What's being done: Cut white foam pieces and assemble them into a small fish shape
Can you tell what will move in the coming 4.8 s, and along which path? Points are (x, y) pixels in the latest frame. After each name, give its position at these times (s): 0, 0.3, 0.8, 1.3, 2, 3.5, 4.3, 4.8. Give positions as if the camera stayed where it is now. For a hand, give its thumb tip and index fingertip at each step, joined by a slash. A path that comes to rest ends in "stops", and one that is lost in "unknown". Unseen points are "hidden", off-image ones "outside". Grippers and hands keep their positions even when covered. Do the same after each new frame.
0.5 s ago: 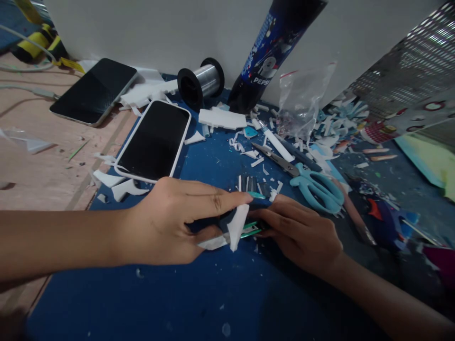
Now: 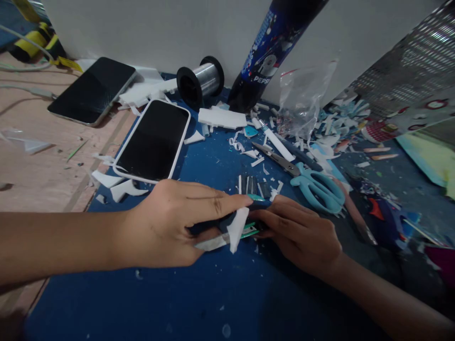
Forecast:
small white foam piece: (237, 228) (237, 229) (241, 227) (243, 217) (238, 222) (237, 225) (244, 230) (242, 231)
left hand: (222, 223)/(256, 206) (224, 226)/(261, 205) (230, 231)/(257, 204) (237, 229)/(282, 188) (232, 232)/(264, 193) (226, 227)/(255, 202) stops
right hand: (263, 222)/(248, 213) (263, 222)/(248, 213) (268, 226)/(252, 213) (275, 221)/(258, 209) (271, 221)/(255, 210) (262, 219)/(248, 211) (274, 228)/(255, 214) (270, 227)/(252, 214)

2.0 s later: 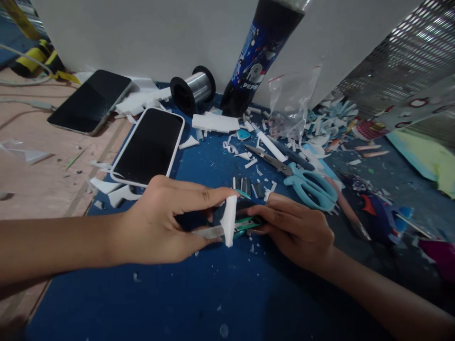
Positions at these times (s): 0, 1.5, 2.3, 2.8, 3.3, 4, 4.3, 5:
green craft knife: (244, 224) (242, 225) (248, 228) (247, 227) (245, 226) (253, 203) (262, 195) (269, 186)
small white foam piece: (229, 221) (229, 225) (234, 228) (233, 229) (231, 229) (228, 191) (220, 183) (238, 212)
left hand: (225, 231)/(252, 192) (219, 227)/(245, 201) (220, 229)/(242, 205) (218, 227)/(244, 203) (224, 234)/(249, 202) (221, 202)/(229, 169) (211, 194)/(220, 162) (242, 241)/(257, 189)
right hand: (262, 219)/(247, 210) (254, 218)/(241, 211) (265, 226)/(247, 213) (261, 225)/(244, 213) (259, 224)/(244, 214) (279, 203)/(261, 201) (285, 192)/(272, 195) (261, 223)/(248, 224)

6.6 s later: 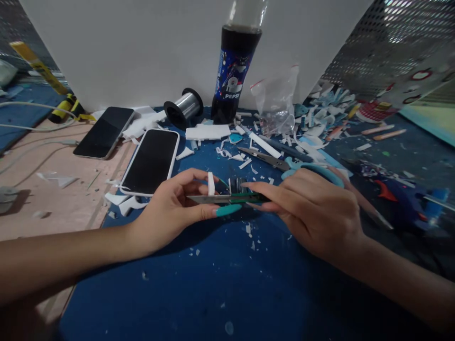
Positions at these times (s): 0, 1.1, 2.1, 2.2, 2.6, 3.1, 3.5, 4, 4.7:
green craft knife: (238, 198) (237, 201) (239, 205) (238, 206) (240, 210) (239, 198) (239, 197) (242, 196) (242, 186)
small white foam piece: (211, 186) (212, 189) (213, 192) (213, 192) (214, 195) (217, 190) (217, 190) (216, 188) (225, 208)
left hand: (225, 209)/(218, 186) (225, 213)/(219, 188) (227, 211)/(220, 192) (228, 212)/(221, 191) (228, 220)/(226, 190) (231, 210)/(231, 192) (230, 211)/(231, 195) (223, 205)/(222, 190) (234, 232)/(243, 200)
right hand: (261, 198)/(247, 186) (259, 199)/(250, 190) (260, 198)/(252, 191) (260, 201)/(252, 193) (258, 207)/(254, 194) (257, 199)/(250, 188) (260, 195)/(250, 186) (269, 193)/(252, 187) (263, 184)/(249, 176)

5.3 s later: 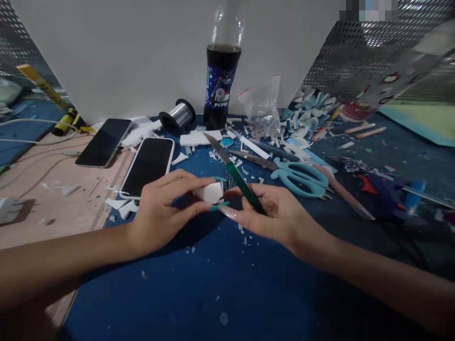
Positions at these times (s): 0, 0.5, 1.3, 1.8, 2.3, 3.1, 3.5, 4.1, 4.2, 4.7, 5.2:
green craft knife: (235, 174) (236, 173) (230, 177) (244, 178) (233, 196) (234, 205) stops
small white foam piece: (211, 193) (221, 201) (219, 201) (209, 199) (201, 195) (202, 199) (203, 200) (204, 201) stops
left hand: (213, 200)/(218, 183) (204, 200)/(216, 193) (212, 203)/(221, 183) (214, 213)/(217, 185) (206, 202)/(215, 175) (206, 205)/(213, 183) (207, 206)/(213, 183) (208, 207)/(215, 184) (208, 208)/(215, 185) stops
right hand: (224, 210)/(223, 203) (222, 209)/(225, 205) (225, 207)/(229, 213) (250, 184)/(246, 207) (244, 193)/(240, 207) (244, 199)/(234, 205) (240, 198)/(233, 204) (238, 200)/(230, 204) (238, 200)/(229, 203) (236, 199)/(229, 206) (236, 200)/(228, 208)

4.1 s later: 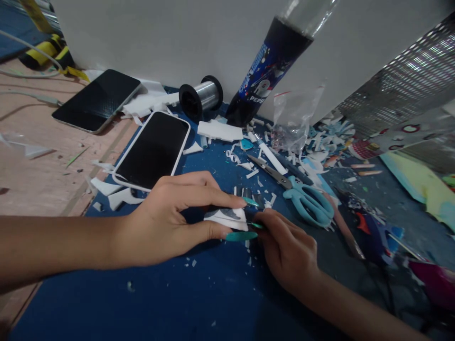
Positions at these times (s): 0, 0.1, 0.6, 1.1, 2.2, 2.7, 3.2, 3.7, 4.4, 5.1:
small white foam piece: (229, 219) (230, 219) (232, 219) (233, 220) (232, 215) (235, 219) (235, 210) (234, 210) (235, 218) (238, 220)
left hand: (232, 227)/(247, 200) (232, 228)/(247, 202) (237, 231)/(251, 207) (237, 232)/(252, 208) (233, 229)/(258, 197) (234, 231)/(252, 197) (230, 221)/(243, 184) (225, 213)/(248, 183) (231, 223)/(252, 195) (234, 225)/(252, 198)

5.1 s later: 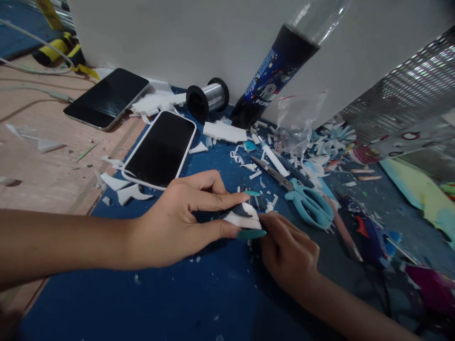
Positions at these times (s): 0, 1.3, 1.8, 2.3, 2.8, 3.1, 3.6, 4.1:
green craft knife: (260, 224) hidden hidden hidden (248, 224) (249, 221) (260, 212) (287, 198)
small white foam piece: (244, 218) (243, 213) (245, 215) (246, 215) (244, 231) (251, 229) (237, 198) (229, 181)
left hand: (240, 223)/(258, 197) (241, 223)/(261, 187) (244, 228)/(257, 192) (244, 230)/(260, 192) (248, 239)/(264, 209) (248, 239)/(261, 202) (237, 207)/(245, 201) (232, 193)/(234, 191)
right hand: (262, 222)/(250, 222) (265, 222)/(252, 221) (265, 222)/(251, 221) (263, 223)/(251, 220) (257, 232)/(243, 224) (260, 226)/(248, 222) (266, 219)/(255, 221) (286, 223)/(271, 231)

